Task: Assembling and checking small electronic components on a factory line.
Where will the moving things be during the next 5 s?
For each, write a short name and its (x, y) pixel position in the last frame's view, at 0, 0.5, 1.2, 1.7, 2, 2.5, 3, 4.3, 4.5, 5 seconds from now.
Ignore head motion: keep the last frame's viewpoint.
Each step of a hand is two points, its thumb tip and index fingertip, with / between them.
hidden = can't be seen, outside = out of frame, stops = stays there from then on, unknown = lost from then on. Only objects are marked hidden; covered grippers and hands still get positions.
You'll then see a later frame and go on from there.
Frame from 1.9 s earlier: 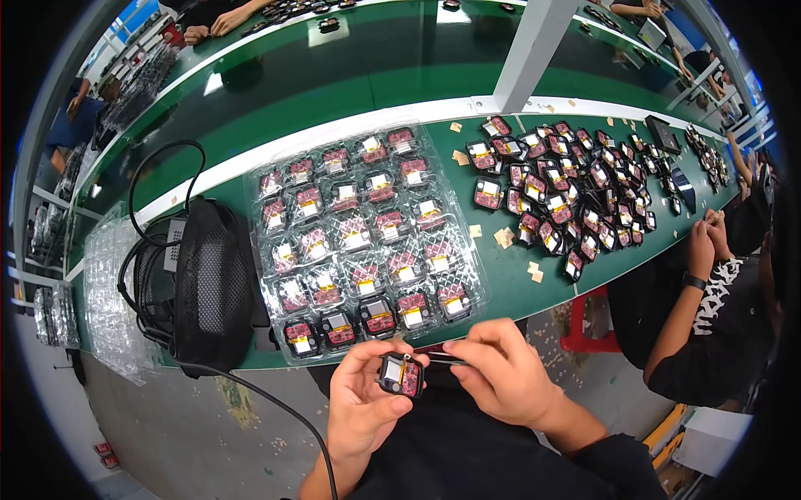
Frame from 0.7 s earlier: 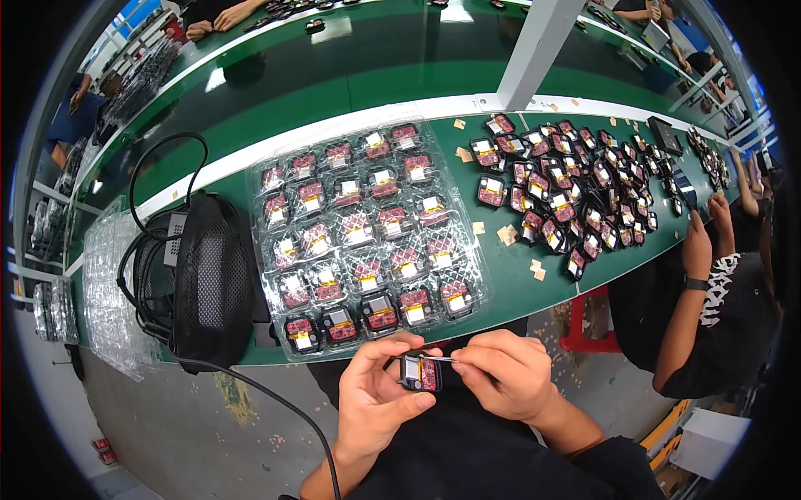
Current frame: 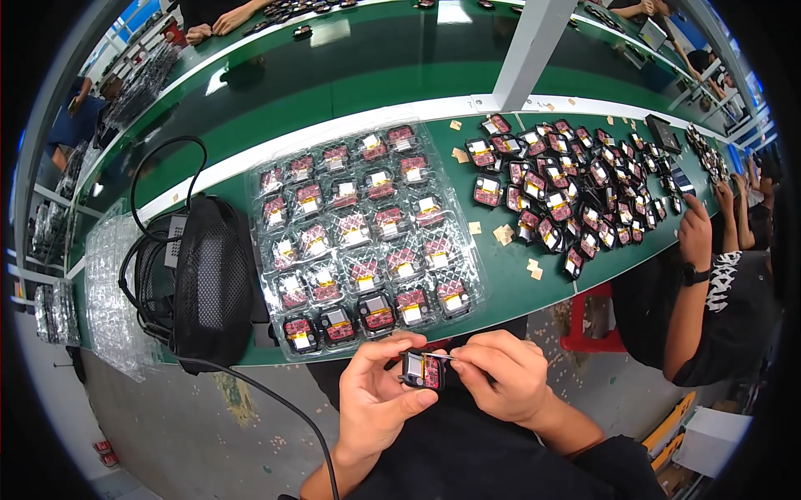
metal tweezers: (443, 356) (538, 308) (566, 291) (558, 307) (539, 390) (490, 387) (447, 345) (449, 337) stops
black module with pink circuit board: (423, 370) (407, 338) (409, 302) stops
black module with pink circuit board: (573, 261) (573, 261) (570, 263) (559, 287) (525, 374) (469, 390) (439, 361) (440, 345) stops
left hand: (436, 400)/(406, 344) (416, 359)/(394, 309) (407, 318)/(395, 287) (418, 334)/(401, 300) (457, 417)/(449, 375) (465, 396)/(448, 376) (431, 389)/(410, 323) (437, 371)/(418, 317) stops
right hand: (452, 362)/(456, 353) (526, 312)/(538, 295) (554, 295)/(572, 265) (539, 303)/(559, 286) (486, 397)/(526, 363) (451, 414)/(472, 376) (466, 353)/(468, 340) (460, 344)/(463, 330) stops

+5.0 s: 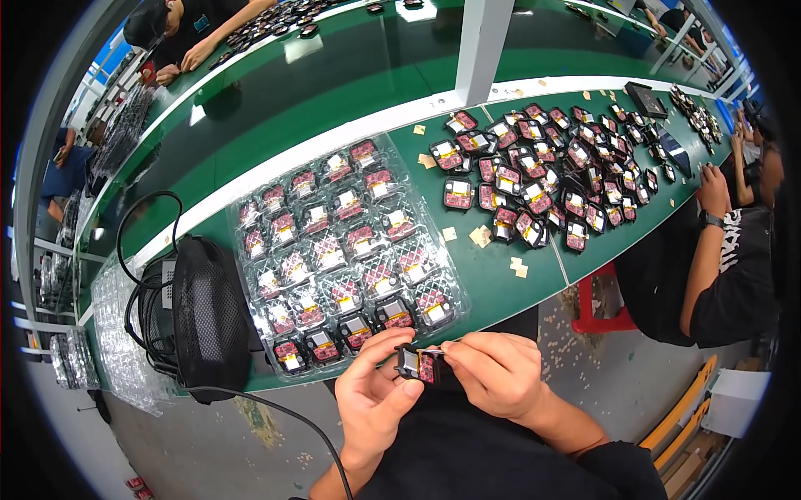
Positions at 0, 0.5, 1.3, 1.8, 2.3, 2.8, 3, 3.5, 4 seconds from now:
metal tweezers: (436, 351) (460, 353) hidden hidden (522, 263) (475, 421) (460, 407) (448, 361) (447, 362)
black module with pink circuit board: (418, 364) (421, 366) (430, 293) (433, 294) stops
black module with pink circuit board: (531, 229) (531, 229) (531, 229) (531, 229) (524, 246) (448, 407) (439, 396) (422, 379) (426, 379)
left hand: (421, 384)/(404, 334) (441, 383)/(403, 345) (396, 343)/(398, 332) (393, 343)/(399, 335) (383, 349)/(399, 338) (416, 393)/(464, 378) (417, 397)/(452, 368) (420, 406)/(405, 347) (426, 406)/(411, 347)
right hand: (450, 355)/(449, 345) (450, 366)/(452, 348) (447, 338)/(435, 309) (461, 329)/(438, 306) (516, 269)/(524, 252) (465, 407)/(465, 392) (464, 395)/(455, 373) (466, 366)/(465, 354) (458, 368)/(463, 357)

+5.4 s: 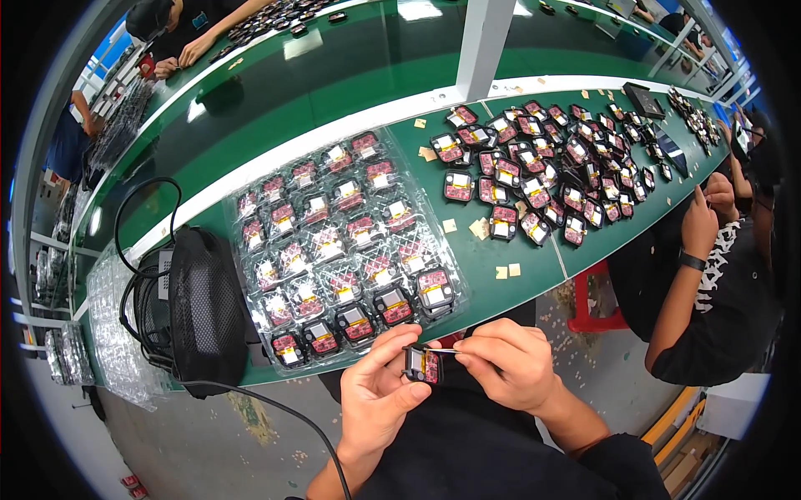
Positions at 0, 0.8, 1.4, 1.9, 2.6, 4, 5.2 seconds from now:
metal tweezers: (444, 350) (501, 245) (503, 275) (511, 308) (463, 409) (444, 355) (441, 353)
black module with pink circuit board: (423, 365) (333, 359) (260, 311) (274, 311) stops
black module with pink circuit board: (503, 224) (503, 224) (502, 258) (496, 281) (430, 400) (422, 371) (426, 371)
left hand: (429, 390)/(412, 333) (342, 381)/(306, 326) (253, 311)/(244, 292) (313, 339)/(298, 324) (396, 405)/(440, 355) (429, 399)/(402, 337) (441, 394)/(411, 343)
right hand: (459, 357)/(462, 347) (490, 271)/(506, 242) (494, 279)/(509, 268) (494, 304)/(509, 281) (452, 404)/(430, 374) (462, 360)/(463, 347) (455, 359)/(460, 348)

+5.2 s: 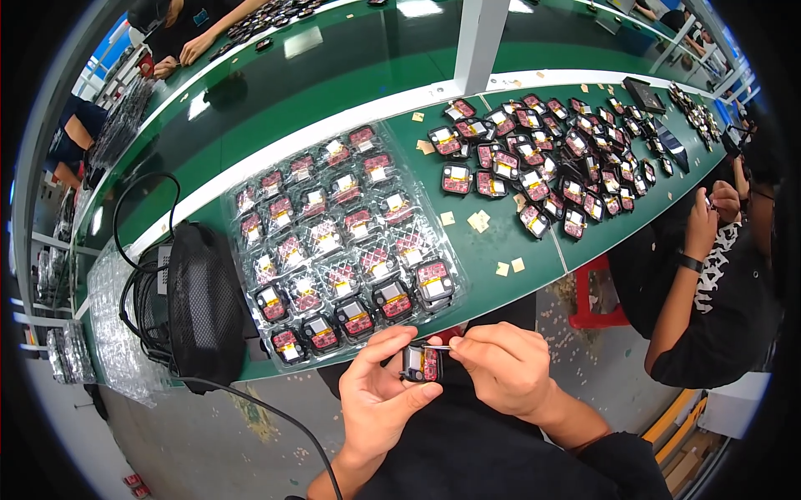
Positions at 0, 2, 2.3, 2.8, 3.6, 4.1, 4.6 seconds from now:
metal tweezers: (439, 347) (440, 345) (440, 346) (438, 347) (457, 354) (516, 304) (526, 263)
black module with pink circuit board: (422, 364) hidden (429, 360) (428, 362) (425, 394) (301, 331) (299, 291)
black module with pink circuit board: (534, 220) (534, 220) (534, 220) (534, 220) (534, 220) (534, 220) (529, 240)
right hand: (454, 353)/(458, 342) (453, 351)/(458, 343) (452, 352)/(458, 345) (460, 354)/(453, 343) (435, 383)/(428, 380) (482, 314)/(487, 280) (513, 263)/(526, 244)

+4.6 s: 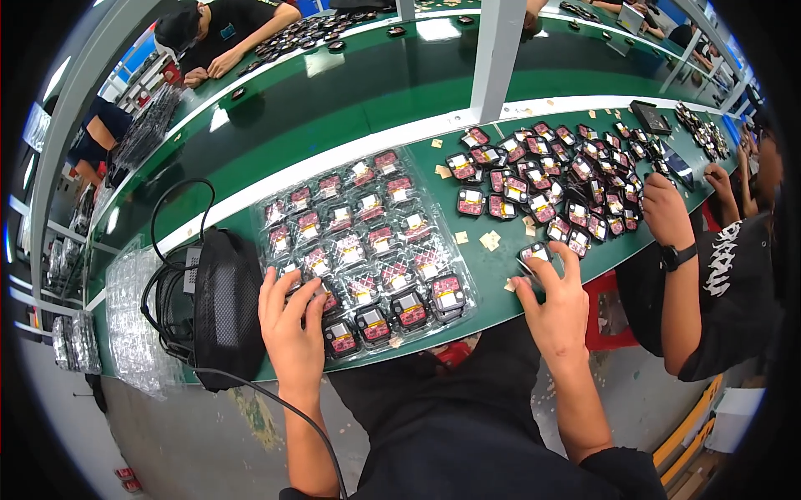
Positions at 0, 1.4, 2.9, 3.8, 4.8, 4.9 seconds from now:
metal tweezers: (533, 280) (443, 356) (448, 354) (541, 282) (499, 405) (497, 408)
black module with pink circuit board: (536, 257) (433, 368) (434, 365) (361, 291) (361, 283) (361, 283)
black module with pink circuit board: (558, 231) (558, 231) (558, 231) (542, 258) (458, 375) (457, 379)
left hand: (315, 299)/(312, 285) (425, 397)/(413, 344) (430, 387)/(420, 340) (359, 294)/(355, 275) (419, 381)/(458, 340) (410, 372)/(461, 345)
right hand: (521, 280)/(533, 262) (473, 363)/(461, 348) (471, 360)/(460, 346) (531, 282)/(549, 271) (466, 394)/(478, 370) (469, 394)/(476, 374)

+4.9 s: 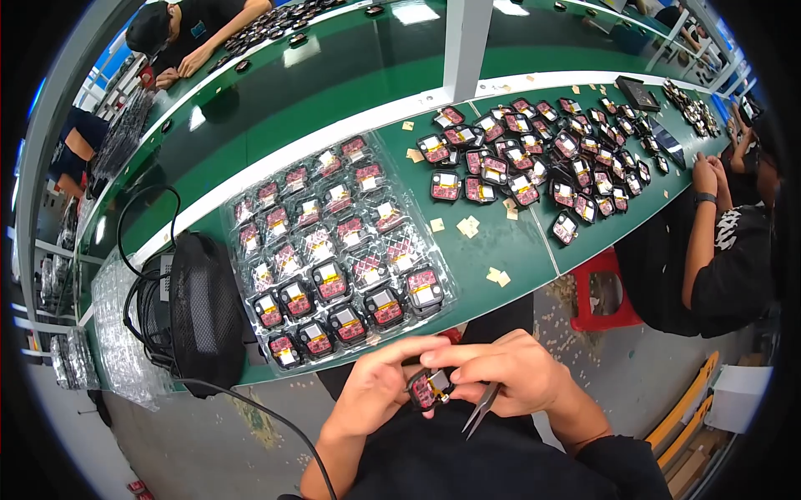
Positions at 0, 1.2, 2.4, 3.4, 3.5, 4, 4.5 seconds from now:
metal tweezers: (482, 409) (441, 352) (435, 348) (549, 259) (548, 264) (497, 376) (467, 346)
black module with pink circuit board: (429, 387) (422, 365) (421, 362) (362, 266) stops
black module with pink circuit board: (564, 229) (564, 229) (564, 229) (547, 241) (541, 244) (467, 364) (438, 358)
left hand: (384, 376)/(440, 341) (433, 390)/(409, 335) (435, 384)/(409, 331) (356, 263)/(349, 243) (358, 263)/(353, 248) (439, 354)/(460, 327) (443, 387)/(425, 325)
right hand: (451, 394)/(456, 374) (457, 357)/(458, 345) (454, 354)/(453, 343) (540, 262)/(555, 247) (537, 264)/(551, 249) (480, 364)/(483, 344) (456, 362)/(463, 331)

